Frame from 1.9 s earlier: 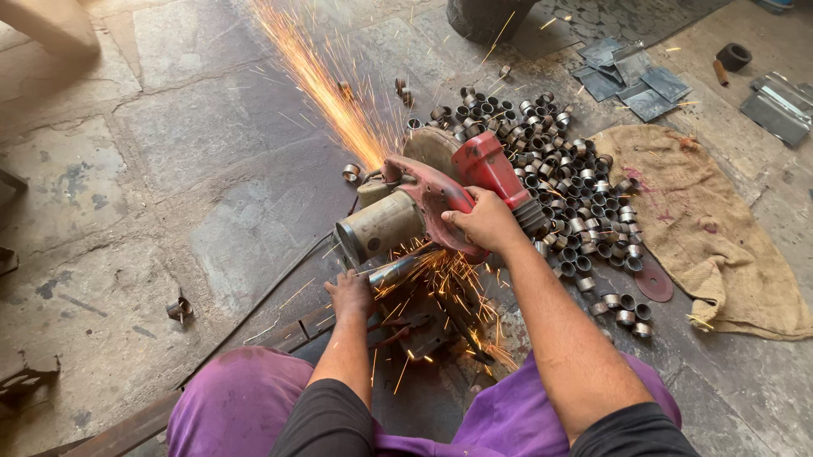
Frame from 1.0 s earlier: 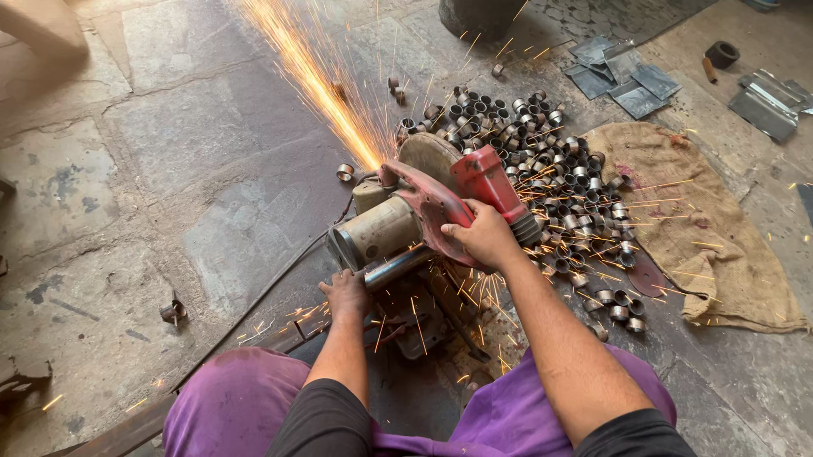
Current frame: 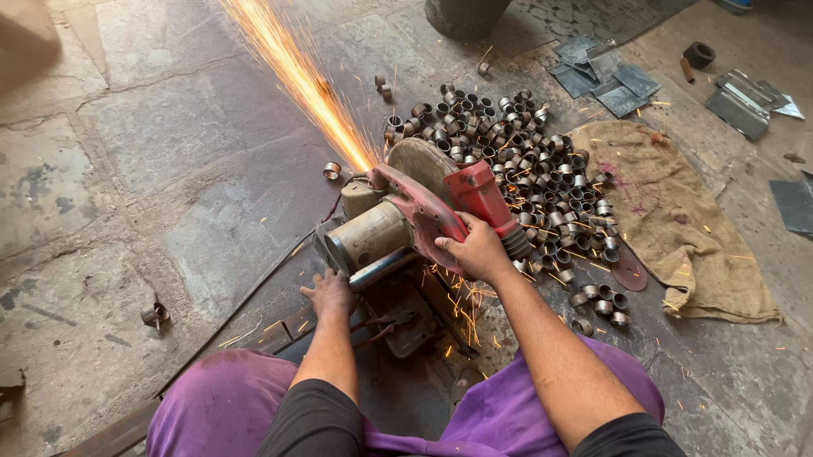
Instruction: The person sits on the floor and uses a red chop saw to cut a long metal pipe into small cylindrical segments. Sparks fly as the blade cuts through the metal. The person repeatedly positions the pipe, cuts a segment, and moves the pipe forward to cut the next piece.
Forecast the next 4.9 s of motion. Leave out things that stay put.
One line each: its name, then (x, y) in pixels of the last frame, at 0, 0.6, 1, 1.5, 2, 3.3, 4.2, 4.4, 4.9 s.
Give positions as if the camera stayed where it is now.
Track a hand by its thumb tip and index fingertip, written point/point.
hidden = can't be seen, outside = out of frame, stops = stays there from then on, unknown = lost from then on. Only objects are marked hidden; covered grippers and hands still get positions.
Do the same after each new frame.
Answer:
red chop saw: (423, 218) (426, 223) (426, 224) (425, 224) (403, 147) (379, 126) (383, 136) stops
metal pipe: (382, 268) (383, 271) (385, 271) (385, 271) (389, 251) (371, 232) (380, 242) (381, 241) (387, 237)
left hand: (351, 293)/(345, 275) (348, 295)/(342, 273) (345, 297)/(343, 272) (344, 287)/(342, 276) (359, 289)/(357, 259) (342, 263)/(343, 245) (339, 278)/(346, 245) (342, 275)/(347, 243) (350, 276)/(351, 250)
right hand: (439, 242)/(452, 215) (442, 249)/(453, 224) (443, 251)/(454, 227) (444, 245)/(454, 215) (401, 147)/(409, 146) (364, 99)/(380, 103) (378, 118)/(387, 115) stops

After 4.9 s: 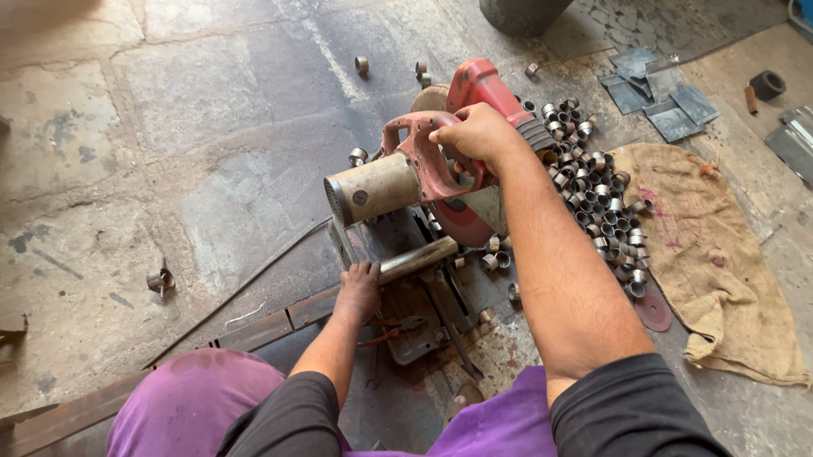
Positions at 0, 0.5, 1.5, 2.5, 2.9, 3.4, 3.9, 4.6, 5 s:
red chop saw: (436, 160) (442, 181) (446, 195) (449, 198) (450, 200) (451, 204) (449, 209) (449, 211) (450, 215)
left hand: (372, 294)/(376, 267) (376, 288)/(375, 270) (378, 281)/(376, 269) (381, 282)/(378, 268) (381, 279)/(381, 271) (381, 280)/(380, 271) (383, 279)/(380, 272) (384, 280)/(385, 269) (383, 261)/(380, 256)
right hand: (434, 138)/(439, 138) (447, 185)/(454, 181) (457, 212)/(466, 203) (461, 218)/(470, 208) (463, 223)/(470, 211) (462, 229)/(470, 214) (462, 235)/(471, 218) (465, 242)/(477, 220) (464, 249)/(475, 225)

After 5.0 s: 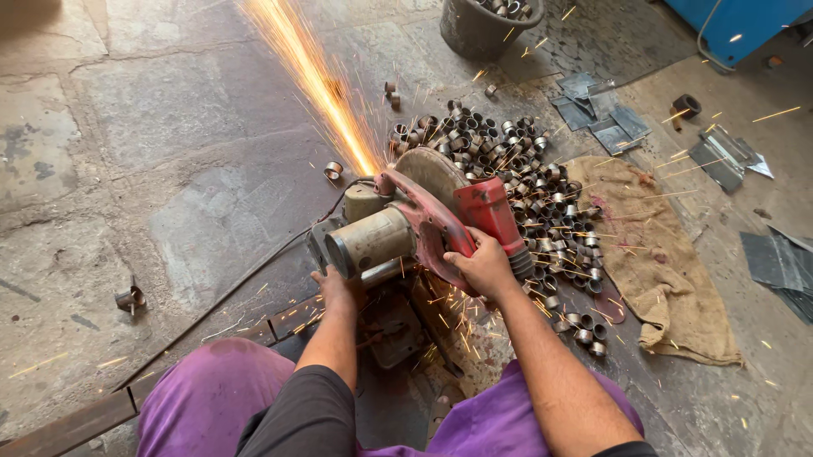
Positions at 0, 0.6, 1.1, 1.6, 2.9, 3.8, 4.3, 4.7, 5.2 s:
red chop saw: (429, 223) (430, 224) (429, 228) (430, 229) (406, 153) (407, 140) stops
metal pipe: (385, 270) (384, 270) (383, 273) (383, 273) (369, 256) (390, 234) (401, 235) (379, 242) (389, 254)
left hand: (359, 268)/(356, 262) (367, 302)/(346, 264) (360, 296)/(344, 269) (366, 303)/(346, 271) (344, 276)/(343, 261) (367, 261)/(366, 235) (388, 252)/(388, 236) (347, 263)/(351, 239) (356, 288)/(359, 256)
right hand: (445, 257)/(455, 232) (448, 260)/(456, 235) (448, 263)/(457, 239) (449, 270)/(457, 245) (406, 140)/(415, 137) (399, 122)/(411, 122) (407, 129)/(416, 127) (402, 125)/(413, 126) (401, 130)/(407, 126)

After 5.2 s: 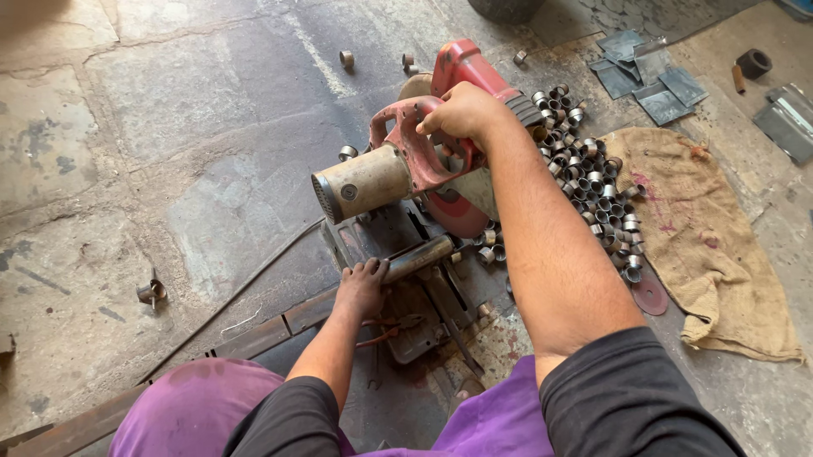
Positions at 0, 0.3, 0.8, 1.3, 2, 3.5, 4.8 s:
red chop saw: (429, 149) (431, 153) (428, 165) (435, 188) (434, 188) (437, 194) (438, 202)
left hand: (381, 293)/(384, 260) (380, 284)/(381, 261) (388, 282)/(381, 261) (387, 280)/(379, 258) (386, 275)/(380, 257) (379, 272)/(379, 263) (389, 275)/(383, 255)
right hand: (425, 132)/(431, 128) (426, 138)/(435, 134) (434, 163)/(438, 159) (442, 200)/(450, 191) (443, 202)/(452, 196) (450, 217)/(456, 201) (456, 235)/(465, 211)

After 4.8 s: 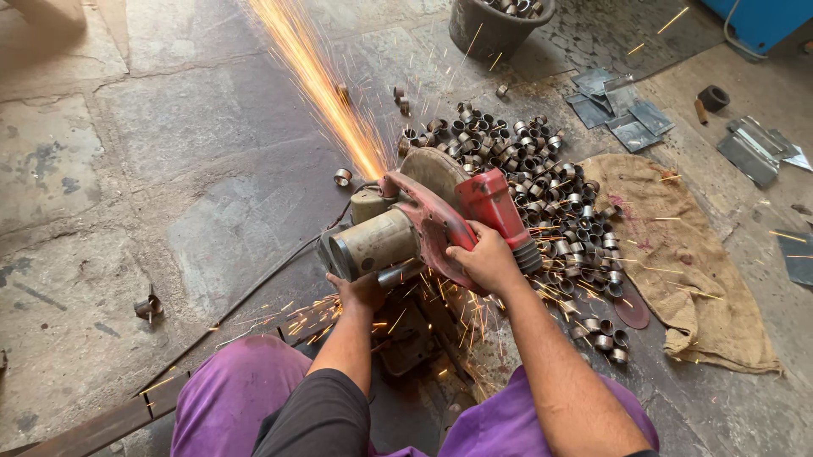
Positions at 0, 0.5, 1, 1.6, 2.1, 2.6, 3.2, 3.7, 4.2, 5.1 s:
red chop saw: (432, 218) (434, 221) (436, 226) (436, 229) (434, 230) (436, 235) (424, 198) (417, 182) (421, 181) (419, 193)
red-handled pliers: (386, 343) (386, 343) (386, 343) (386, 343) (386, 343) (386, 343) (386, 343) (377, 339) (383, 340) (324, 346)
left hand: (382, 288)/(376, 267) (382, 283)/(375, 261) (381, 280)/(371, 259) (387, 288)/(373, 261) (384, 267)/(368, 259) (383, 282)/(373, 262) (387, 324)/(385, 309) (349, 358)/(345, 355) (362, 354)/(364, 347) (297, 376)/(310, 343)
right hand: (449, 251)/(457, 227) (450, 256)/(460, 231) (453, 261)/(460, 237) (455, 266)/(463, 241) (456, 268)/(463, 244) (458, 272)/(465, 246) (433, 214)/(432, 206) (414, 167)/(428, 163) (419, 171)/(427, 163) (419, 180)/(428, 176)

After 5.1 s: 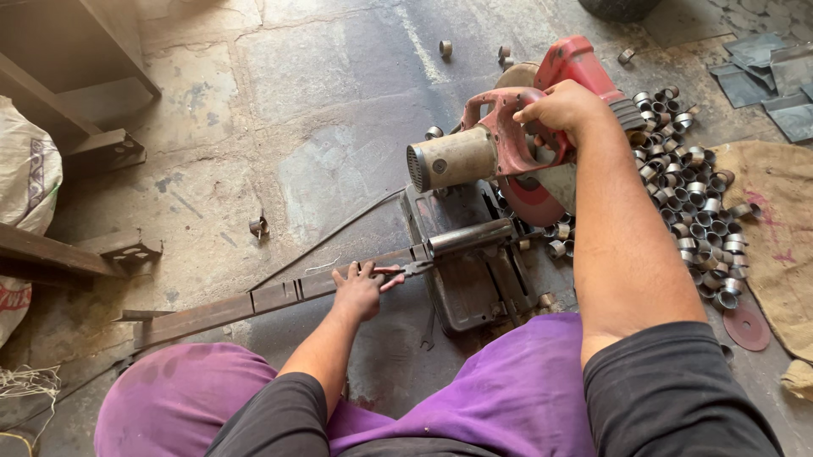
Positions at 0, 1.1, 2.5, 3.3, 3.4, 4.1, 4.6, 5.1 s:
red chop saw: (514, 136) (516, 145) (515, 151) (518, 166) (519, 168) (519, 168) (519, 171) (517, 175)
red-handled pliers: (398, 273) (412, 262) (425, 259) stops
left hand: (370, 298)/(386, 275) (390, 278)/(392, 260) (412, 273)/(413, 255) (410, 272)/(411, 255) (410, 272)/(411, 255) (413, 270)/(412, 255) stops
right hand: (517, 121)/(526, 120) (529, 132)/(532, 128) (527, 147)/(531, 144) (533, 179)/(543, 177) (533, 179)/(543, 178) (532, 181)/(543, 179) (533, 183)/(546, 181) (533, 188)/(546, 182)

